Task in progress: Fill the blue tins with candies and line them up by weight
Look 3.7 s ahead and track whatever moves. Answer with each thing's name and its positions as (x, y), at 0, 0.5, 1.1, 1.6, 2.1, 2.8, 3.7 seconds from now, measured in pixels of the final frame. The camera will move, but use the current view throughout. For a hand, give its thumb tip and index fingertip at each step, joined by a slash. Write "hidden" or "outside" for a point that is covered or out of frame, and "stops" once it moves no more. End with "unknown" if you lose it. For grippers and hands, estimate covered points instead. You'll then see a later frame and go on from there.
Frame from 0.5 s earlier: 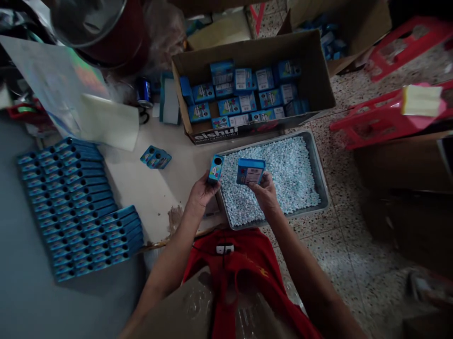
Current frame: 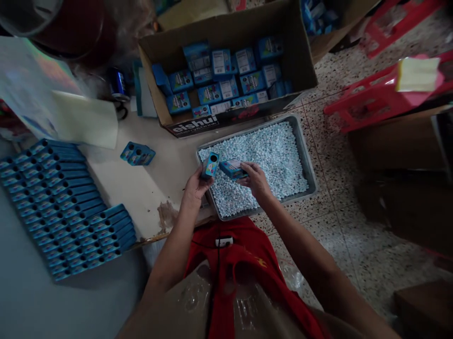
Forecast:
blue candy tin: (210, 166) (231, 180) (225, 178) (214, 182) (231, 173) (231, 169) (221, 168)
blue candy tin: (233, 169) (241, 179) (232, 186) (218, 190) (236, 180) (235, 176) (225, 176)
left hand: (206, 166)/(208, 163) (228, 174)/(229, 171) (233, 191)/(222, 176) (228, 194)/(212, 182) (236, 183)/(227, 170) (242, 178)/(230, 165) (226, 178)/(221, 164)
right hand: (240, 164)/(244, 165) (237, 175)/(242, 178) (231, 162)/(239, 171) (234, 171)/(235, 163) (269, 155)/(259, 168) (259, 165)/(241, 169) unknown

